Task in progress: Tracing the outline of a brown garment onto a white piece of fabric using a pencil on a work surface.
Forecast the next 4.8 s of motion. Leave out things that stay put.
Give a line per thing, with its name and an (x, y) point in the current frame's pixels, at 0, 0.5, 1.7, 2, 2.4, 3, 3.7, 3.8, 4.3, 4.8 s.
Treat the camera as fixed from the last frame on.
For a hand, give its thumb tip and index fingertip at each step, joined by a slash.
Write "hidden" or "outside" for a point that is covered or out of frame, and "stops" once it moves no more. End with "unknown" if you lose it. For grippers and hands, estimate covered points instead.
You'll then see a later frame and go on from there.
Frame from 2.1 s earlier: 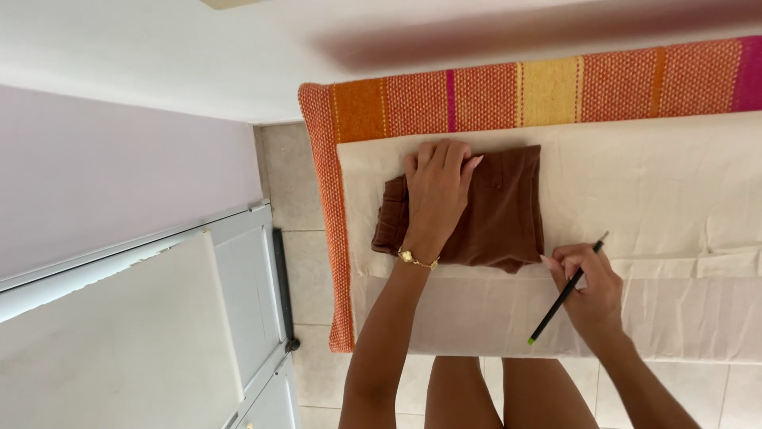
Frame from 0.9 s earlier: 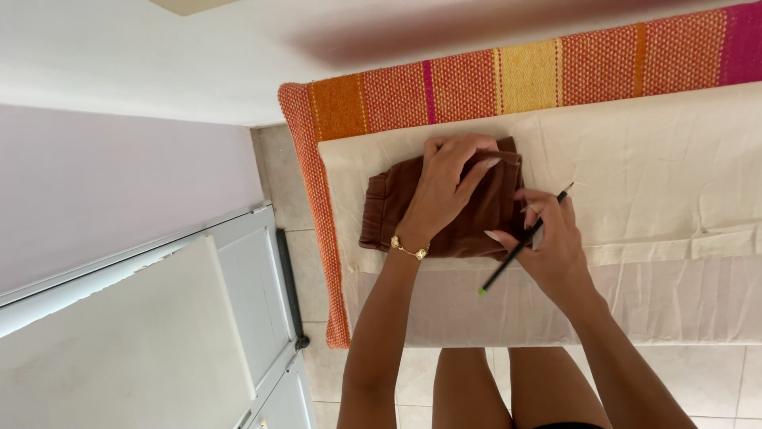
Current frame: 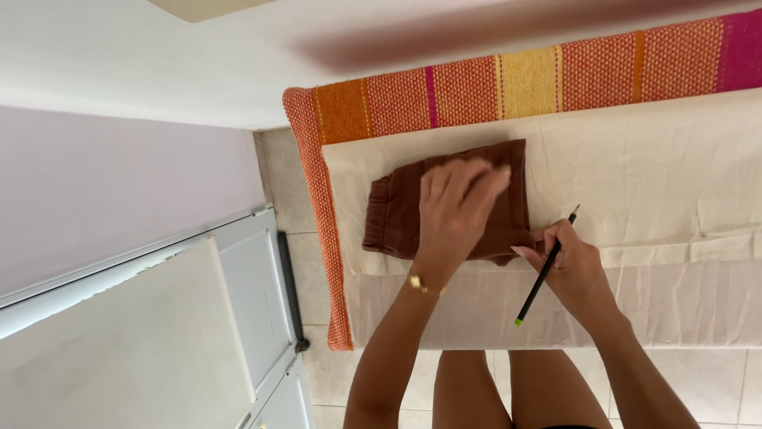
brown folded shorts: (450, 205) (452, 205) (447, 209) (448, 208) (453, 208) (436, 191) stops
black pencil with green end: (548, 265) (537, 261) (458, 220) (541, 195) (526, 157) (521, 175) (517, 191) (521, 189) stops
left hand: (502, 177)/(500, 160) (465, 158)/(459, 157) (393, 173)/(378, 174) (376, 191)/(360, 197) (388, 193)/(379, 191) (361, 178)/(350, 174) (445, 190)/(435, 154) (448, 194)/(434, 154) (472, 191)/(445, 146) (486, 187)/(494, 151)
right hand: (515, 252)/(549, 254) (516, 243)/(539, 253) (440, 201)/(470, 157) (502, 184)/(550, 158) (506, 168)/(541, 153) (495, 157)/(527, 164) (486, 169)/(524, 176) (490, 167)/(525, 176) (495, 164)/(528, 172) (497, 169)/(533, 175)

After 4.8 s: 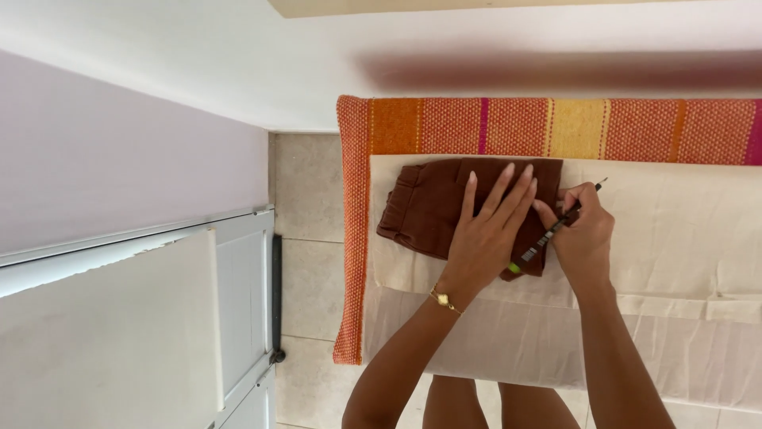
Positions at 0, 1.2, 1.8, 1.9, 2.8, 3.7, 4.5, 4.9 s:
black pencil with green end: (558, 225) (571, 300) (565, 294) (561, 292) (664, 165) (659, 169) (656, 173) (655, 189)
left hand: (526, 217)/(540, 183) (552, 232)/(558, 184) (548, 244)/(557, 199) (551, 247)/(557, 197) (532, 224)/(555, 176) stops
right hand: (532, 202)/(567, 213) (532, 280)/(566, 291) (531, 275)/(562, 285) (530, 275)/(560, 282) (597, 153)/(574, 160) (598, 150)/(576, 164) (595, 159)/(575, 176) (594, 172)/(573, 185)

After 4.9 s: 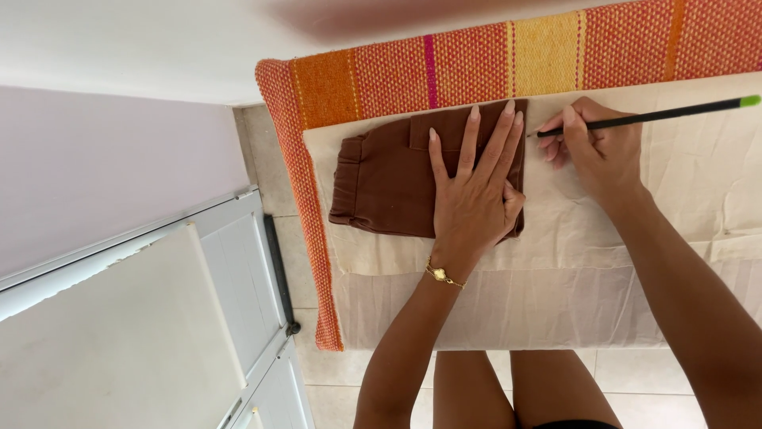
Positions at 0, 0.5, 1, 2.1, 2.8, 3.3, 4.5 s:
black pencil with green end: (643, 118) (637, 137) (635, 155) (626, 200) (622, 224) (645, 243) (629, 250)
left hand: (501, 182)/(520, 120) (501, 182)/(520, 121) (500, 181)/(519, 121) (498, 180)/(517, 121) (496, 179)/(517, 120) (493, 182)/(514, 135) (484, 233)/(502, 230)
right hand: (567, 107)/(545, 127) (565, 122)/(542, 140) (562, 138)/(541, 156) (559, 179)/(539, 195) (556, 200)/(535, 216) (582, 212)/(562, 225) (559, 220)/(542, 216)

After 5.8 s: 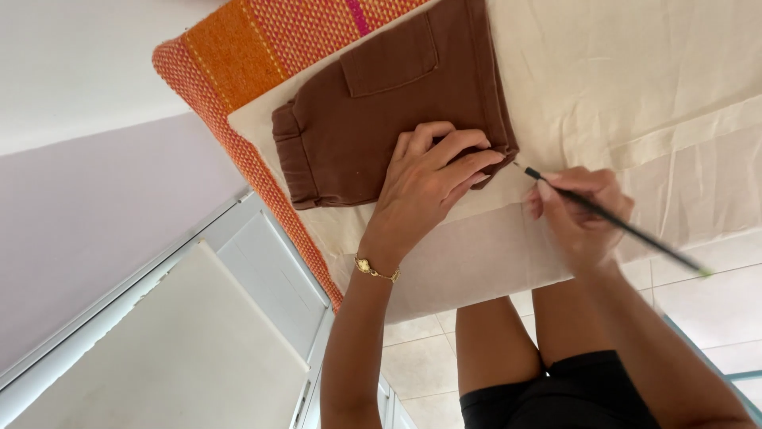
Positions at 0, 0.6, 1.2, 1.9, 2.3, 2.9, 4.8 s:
black pencil with green end: (613, 219) (573, 238) (564, 241) (562, 247) (520, 153) (345, 135) (475, 181)
left hand: (476, 169)/(496, 156) (476, 168)/(493, 157) (476, 169)/(494, 157) (477, 170)/(493, 159) (316, 222)/(296, 208) (302, 205)/(291, 208) outside
right hand: (548, 181)/(549, 178) (546, 192)/(534, 191) (530, 213)/(519, 204) (531, 211)/(518, 207) (461, 164)/(449, 157) (325, 177)/(350, 187) (435, 186)/(404, 176)

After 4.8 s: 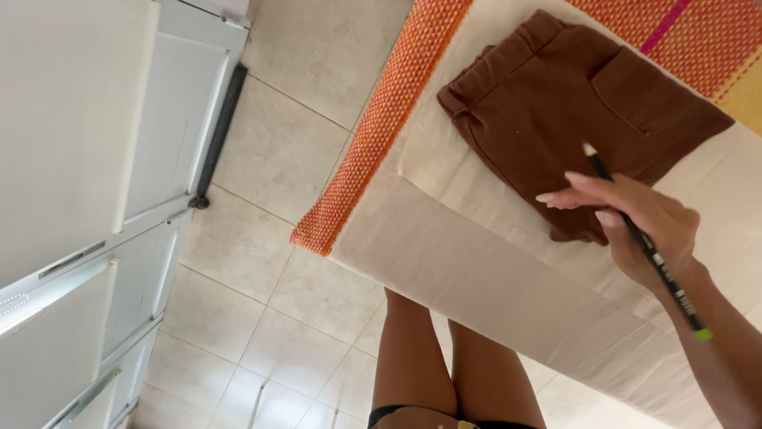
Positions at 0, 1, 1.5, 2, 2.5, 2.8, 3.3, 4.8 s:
black pencil with green end: (646, 240) (594, 145) (551, 188) (532, 197) (546, 217) (535, 219) (542, 219) (588, 180)
left hand: outside/(506, 418) (453, 94)/(437, 106) (448, 112)/(438, 105) (437, 104)/(438, 100) (441, 106)/(440, 101) (483, 132)/(444, 90) (481, 130)/(444, 92) (498, 151)/(495, 116)
right hand: (597, 213)/(573, 181) (522, 138)/(511, 147) (496, 151)/(478, 152) (484, 158)/(473, 159) (494, 175)/(480, 177) (494, 174)/(479, 178) (502, 177)/(485, 182) (520, 171)/(505, 189)

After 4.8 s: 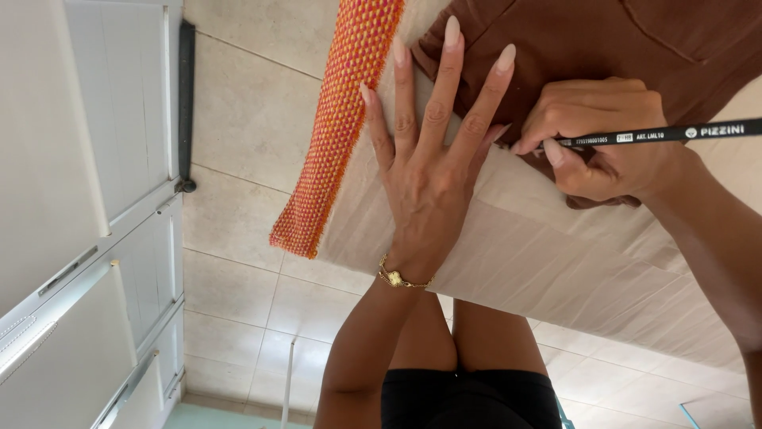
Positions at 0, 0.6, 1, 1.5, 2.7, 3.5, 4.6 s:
black pencil with green end: (643, 136) (661, 145) (673, 149) (686, 190) (685, 214) (692, 217) (600, 293)
left hand: (511, 103)/(505, 57) (512, 115)/(505, 55) (514, 113)/(506, 56) (586, 131)/(590, 74) (588, 140)/(578, 68) (589, 137)/(574, 66) (550, 253)/(567, 213)
right hand: (546, 134)/(524, 154) (569, 140)/(544, 162) (586, 146)/(560, 173) (597, 173)/(569, 179) (609, 190)/(579, 204) (605, 194)/(583, 211) (564, 239)/(573, 240)

